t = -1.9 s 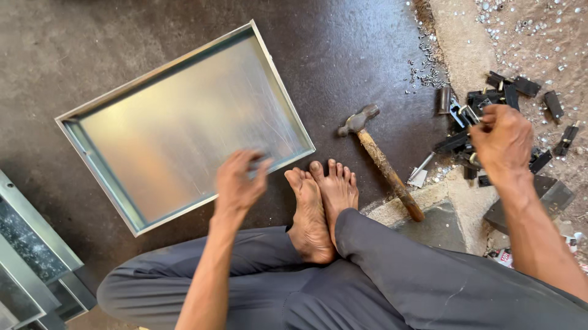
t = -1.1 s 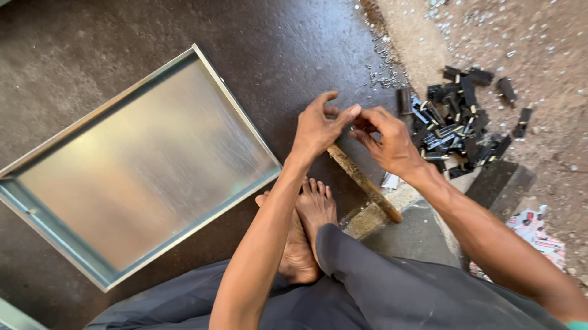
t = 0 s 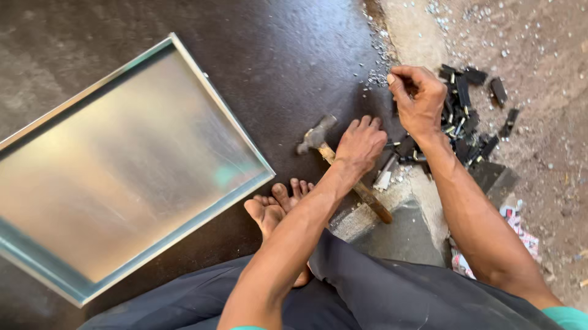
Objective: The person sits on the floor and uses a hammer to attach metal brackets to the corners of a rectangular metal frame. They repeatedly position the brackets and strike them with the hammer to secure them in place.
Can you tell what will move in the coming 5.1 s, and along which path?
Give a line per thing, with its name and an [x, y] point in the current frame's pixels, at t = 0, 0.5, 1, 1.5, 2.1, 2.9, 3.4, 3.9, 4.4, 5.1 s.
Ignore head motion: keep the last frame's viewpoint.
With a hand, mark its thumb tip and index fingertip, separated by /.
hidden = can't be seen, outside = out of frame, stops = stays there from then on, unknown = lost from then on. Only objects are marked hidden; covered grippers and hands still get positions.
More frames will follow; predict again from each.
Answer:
wooden-handled ball-peen hammer: [347, 172] [347, 172] [347, 172] [347, 172] [347, 172] [315, 130] [250, 79] [264, 82] [373, 69] [408, 82]
black latch bracket with brass pin: hidden [296, 113] [183, 92] [183, 90] [192, 74] [198, 62] [204, 65] [209, 65] [191, 65] [191, 65]
thin steel punch: [386, 169] [386, 169] [386, 169] hidden hidden hidden hidden hidden hidden [205, 80]
left hand: [370, 149]/[372, 138] [268, 137]/[275, 124] [170, 101]/[169, 92] [169, 101]/[169, 94] [187, 89]/[170, 76] [203, 78]/[178, 72] [191, 77]/[184, 77] [199, 78]/[190, 78] [196, 82]/[183, 74] [232, 75]/[234, 61]
right hand: [392, 77]/[394, 72] [385, 66]/[386, 57] [215, 67]/[202, 53] [215, 86]/[225, 82] [211, 84]/[225, 83] [331, 166]/[334, 151] [277, 115]/[294, 119] [281, 120]/[297, 120] [366, 117]/[372, 128] [405, 137]/[405, 153]

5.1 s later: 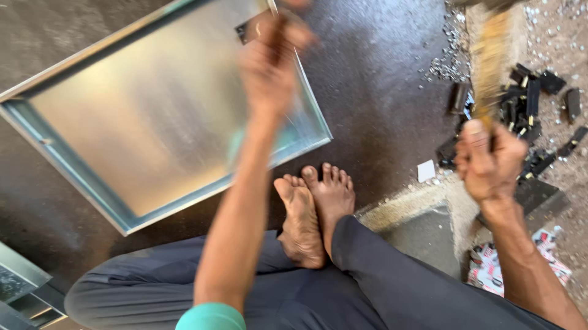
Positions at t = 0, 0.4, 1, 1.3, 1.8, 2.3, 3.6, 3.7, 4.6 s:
wooden-handled ball-peen hammer: [491, 64] [370, 72] outside [397, 54] [577, 98] [411, 84] [329, 38] outside [422, 163]
black latch bracket with brass pin: [252, 30] [252, 30] [252, 30] [252, 30] [252, 30] [252, 30] [252, 30] [252, 30] [266, 17]
thin steel punch: [278, 32] outside outside outside [346, 102] [416, 181] stops
thick dark steel cylinder punch: [458, 99] [458, 99] [458, 99] [458, 99] [362, 66] [244, 26] outside outside hidden
left hand: [298, 33]/[303, 17] [247, 4]/outside [243, 3]/outside outside/[238, 1] [469, 94]/[466, 94] [256, 29]/[233, 5] [248, 5]/outside [246, 0]/outside [269, 30]/[255, 18]
right hand: [473, 126]/[465, 144] [387, 127]/[387, 136] [385, 66]/[385, 81] [407, 101]/[406, 128] [542, 151]/[507, 168] [423, 133]/[419, 153] [356, 79]/[362, 105] [404, 78]/[388, 99] [448, 65]/[459, 52]

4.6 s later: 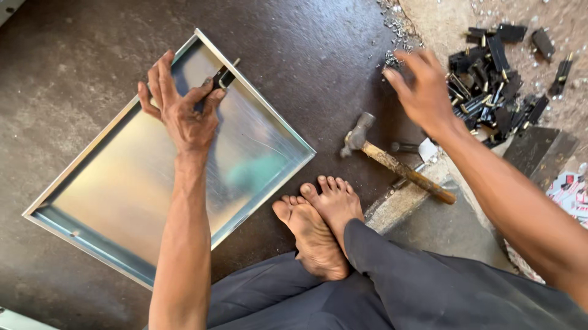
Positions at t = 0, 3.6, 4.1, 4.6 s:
wooden-handled ball-peen hammer: [395, 165] [286, 119] [379, 95] [272, 127]
black latch bracket with brass pin: [219, 82] [85, 273] stops
right hand: [387, 75]/[395, 61] [309, 165]/[330, 167] [314, 158]/[328, 157] [311, 157]/[329, 166]

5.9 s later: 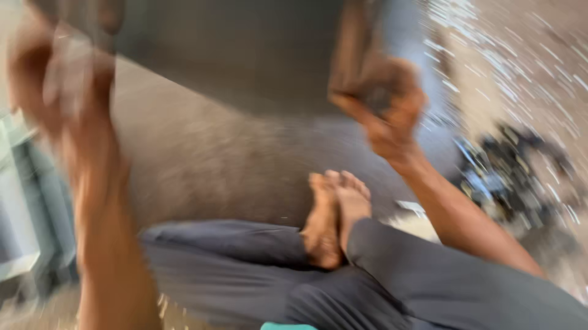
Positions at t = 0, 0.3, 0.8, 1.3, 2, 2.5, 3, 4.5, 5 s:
rectangular shiny metal tray frame: [221, 46] [233, 92] [245, 77] stops
wooden-handled ball-peen hammer: hidden [393, 136] [393, 136] [393, 136] [393, 136] [393, 136] [393, 136] [350, 132] [385, 114]
black latch bracket with brass pin: hidden hidden [450, 138] [356, 149] [274, 124] [303, 118] [309, 113] [320, 114] [322, 109]
right hand: [324, 117]/[329, 94] [324, 138]/[324, 129] [442, 136]/[442, 130] [370, 148]/[370, 143] [408, 126]/[413, 126] [361, 110]/[360, 110] [324, 114]/[328, 112] [365, 157]/[375, 169] [390, 142]/[394, 163]

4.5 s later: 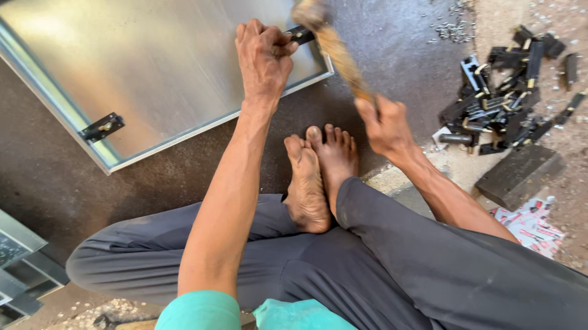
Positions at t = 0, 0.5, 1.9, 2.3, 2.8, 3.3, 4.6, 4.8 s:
wooden-handled ball-peen hammer: [342, 62] [401, 41] [545, 39] [346, 56] [399, 102] [399, 102] [500, 1] [481, 21]
thin steel punch: [400, 145] [400, 145] [304, 5] [299, 17] [389, 92] hidden [445, 39] [445, 39]
thick dark steel cylinder punch: [456, 138] [456, 138] [456, 138] [456, 138] [458, 136] [426, 132] [295, 2] [299, 6]
left hand: [292, 43]/[284, 44] [303, 51]/[297, 39] [290, 21]/[298, 0] [286, 16]/[290, 3] [390, 95]/[394, 78] [425, 120]/[422, 130] [300, 12]/outside [297, 10]/outside
right hand: [362, 102]/[372, 112] [406, 92]/[402, 114] [453, 97]/[427, 103] [379, 107]/[386, 121] [453, 128]/[479, 123] [439, 141]/[480, 116] [422, 97]/[419, 100] [389, 100]/[391, 108]

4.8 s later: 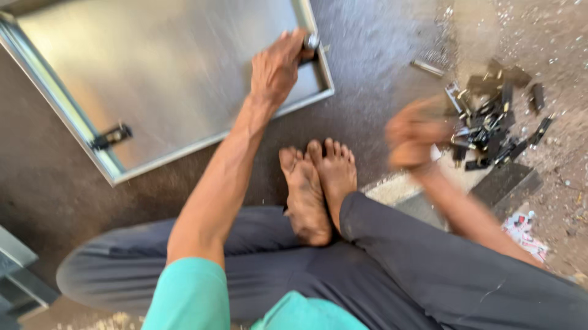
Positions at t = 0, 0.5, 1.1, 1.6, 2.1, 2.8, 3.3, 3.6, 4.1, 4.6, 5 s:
rectangular shiny metal tray frame: [161, 60] [161, 60] [160, 56] [175, 68] [186, 92] [193, 88] [194, 90] [198, 89] [194, 84] [193, 85] [188, 77]
wooden-handled ball-peen hammer: [455, 64] [401, 147] [405, 162] [405, 162] [405, 162] [350, 110] [364, 106] [363, 97] [377, 98] [365, 97] [361, 83]
thick dark steel cylinder punch: [311, 43] [426, 73] stops
left hand: [305, 49]/[304, 38] [302, 68]/[298, 60] [281, 115]/[272, 109] [289, 110]/[276, 109] [291, 115]/[281, 110] [295, 120]/[289, 114] [297, 116]/[292, 110] [296, 115]/[293, 108] [298, 113]/[293, 110] [295, 82]/[287, 83] [297, 35]/[279, 32]
right hand: [382, 126]/[383, 135] [417, 152]/[420, 155] [414, 51]/[420, 42] [370, 81]/[366, 77] [378, 158]/[396, 136] [369, 153]/[377, 164] [373, 148]/[379, 163] [372, 140]/[378, 151] [383, 143]/[384, 155] [376, 141]/[381, 153] [380, 126]/[385, 143]

